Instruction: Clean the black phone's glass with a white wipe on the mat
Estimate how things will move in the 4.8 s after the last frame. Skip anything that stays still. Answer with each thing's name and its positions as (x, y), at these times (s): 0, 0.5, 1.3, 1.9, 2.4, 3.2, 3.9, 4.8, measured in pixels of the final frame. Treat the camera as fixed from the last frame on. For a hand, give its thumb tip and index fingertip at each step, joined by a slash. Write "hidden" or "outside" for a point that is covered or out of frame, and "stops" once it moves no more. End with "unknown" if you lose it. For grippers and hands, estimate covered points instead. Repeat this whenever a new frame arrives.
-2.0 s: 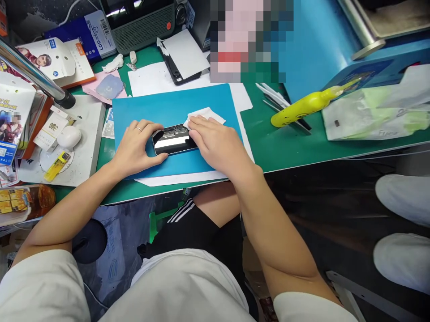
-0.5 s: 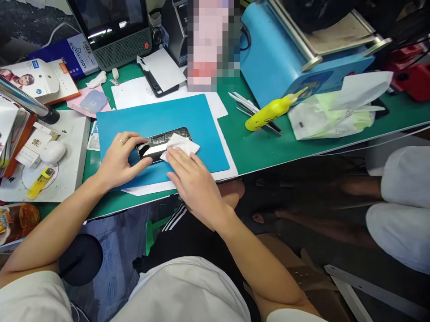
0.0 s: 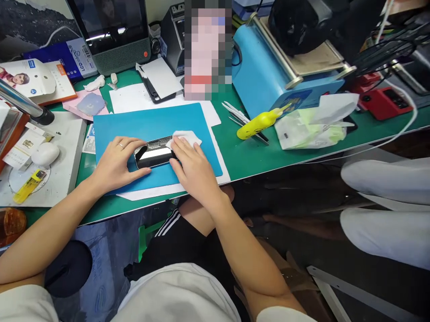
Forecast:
white wipe: (186, 139) (142, 145) (179, 144) (174, 150) (176, 149) (186, 146) (190, 136) (154, 143)
black phone: (159, 152) (167, 150) (153, 153) (153, 155) (151, 158) (158, 150) (158, 153) (167, 150)
left hand: (151, 171)/(147, 147) (119, 161)/(127, 138) (141, 164)/(141, 140) (136, 152)/(141, 143) (131, 152)/(138, 142) (147, 166)/(145, 141) (149, 169)/(146, 143) (134, 163)/(141, 138)
right hand: (171, 160)/(165, 144) (117, 173)/(128, 151) (161, 170)/(160, 151) (149, 189)/(158, 158) (160, 186)/(160, 157) (166, 179)/(169, 152) (166, 162)/(170, 141) (131, 172)/(136, 153)

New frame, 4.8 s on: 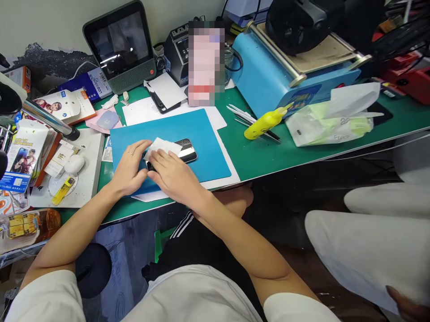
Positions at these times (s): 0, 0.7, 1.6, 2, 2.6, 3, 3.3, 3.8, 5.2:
white wipe: (163, 148) (188, 141) (186, 136) (185, 141) (193, 141) (196, 144) (200, 142) (196, 140) (152, 152)
black phone: (176, 153) (166, 159) (162, 157) (163, 156) (165, 154) (166, 151) (166, 151) (166, 151) (173, 150)
left hand: (147, 167)/(152, 144) (143, 163)/(150, 148) (144, 164)/(148, 154) (152, 167)/(151, 151) (154, 168)/(148, 141) (159, 169)/(148, 141) (157, 166)/(147, 141) (158, 168)/(147, 148) (174, 178)/(159, 153)
right hand: (144, 175)/(148, 157) (175, 161)/(173, 145) (169, 164)/(170, 147) (168, 169)/(170, 151) (175, 165)/(176, 147) (178, 172)/(176, 153) (180, 173)/(183, 151) (179, 168)/(176, 152) (179, 163)/(179, 127)

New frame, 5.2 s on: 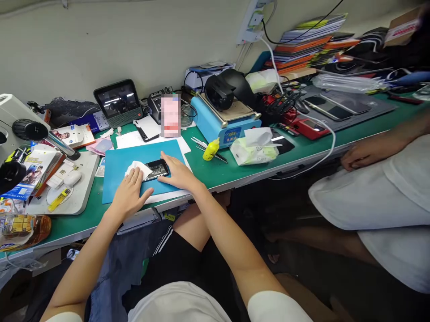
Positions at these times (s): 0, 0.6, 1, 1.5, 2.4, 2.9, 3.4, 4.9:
white wipe: (138, 169) (153, 155) (140, 168) (128, 173) (158, 157) (161, 166) (135, 173) (149, 170)
black phone: (155, 169) (138, 171) (157, 169) (151, 170) (151, 171) (145, 171) (154, 171) (155, 171)
left hand: (153, 189)/(144, 171) (174, 171)/(165, 156) (155, 188)/(148, 171) (147, 191)/(136, 176) (174, 179)/(165, 158) (170, 197)/(170, 172) (143, 200)/(142, 177) (158, 200)/(157, 177)
right hand: (159, 178)/(159, 152) (161, 173)/(159, 146) (159, 177)/(158, 151) (160, 178)/(159, 151) (163, 177)/(164, 149) (168, 176)/(164, 152) (166, 177)/(163, 155) (171, 177)/(165, 156)

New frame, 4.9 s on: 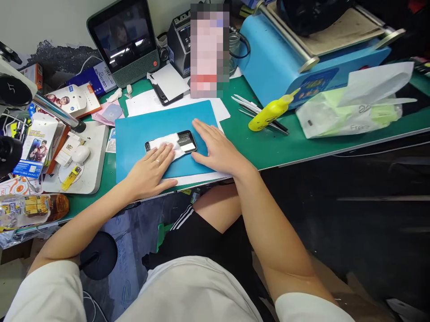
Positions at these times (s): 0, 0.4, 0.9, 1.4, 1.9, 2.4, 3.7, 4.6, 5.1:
white wipe: (166, 144) (181, 133) (152, 142) (143, 141) (130, 130) stops
black phone: (176, 145) (176, 145) (171, 147) (168, 149) (166, 151) (170, 147) stops
left hand: (179, 183)/(177, 152) (187, 162)/(187, 140) (142, 150)/(154, 149) (144, 148)/(149, 138) (157, 164)/(151, 144) (156, 163)/(150, 141) (156, 163)/(150, 137) (156, 162)/(151, 136) (156, 162)/(148, 147)
right hand: (194, 153)/(188, 123) (197, 150)/(189, 120) (186, 154)/(184, 128) (186, 150)/(183, 132) (153, 142)/(147, 148) stops

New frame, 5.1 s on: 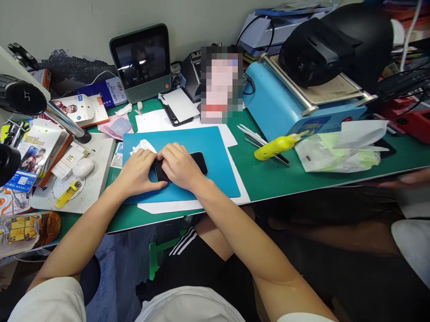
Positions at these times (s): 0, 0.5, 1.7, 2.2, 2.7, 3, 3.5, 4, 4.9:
white wipe: (142, 147) (142, 147) (142, 147) (142, 147) (146, 145) (146, 147) (161, 166) (162, 155) (160, 162)
left hand: (166, 181)/(158, 165) (167, 181)/(159, 163) (161, 145)/(159, 159) (155, 147)/(154, 137) (140, 149)/(138, 143) (137, 151)/(137, 150) (172, 198)/(168, 174) (179, 189)/(165, 164) (184, 193)/(166, 163)
right hand: (167, 159)/(158, 163) (164, 158)/(157, 161) (212, 145)/(200, 142) (219, 243)/(184, 232) unknown

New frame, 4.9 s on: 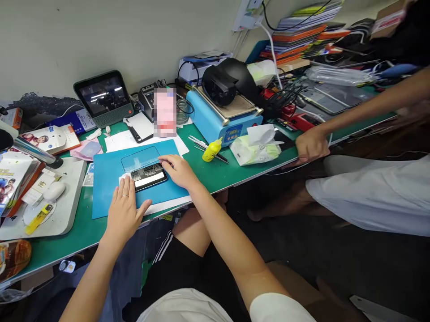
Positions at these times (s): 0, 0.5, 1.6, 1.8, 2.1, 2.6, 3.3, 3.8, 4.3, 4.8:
white wipe: (125, 178) (145, 171) (125, 184) (123, 183) (140, 172) (159, 170) (156, 167) (153, 165) (158, 164) (159, 170)
left hand: (150, 201)/(133, 178) (176, 193)/(155, 170) (156, 211)/(132, 185) (157, 205)/(132, 182) (176, 194)/(150, 172) (193, 196)/(168, 171) (189, 187)/(164, 165) (187, 191)/(162, 164) (196, 187)/(167, 164) (196, 202)/(169, 172)

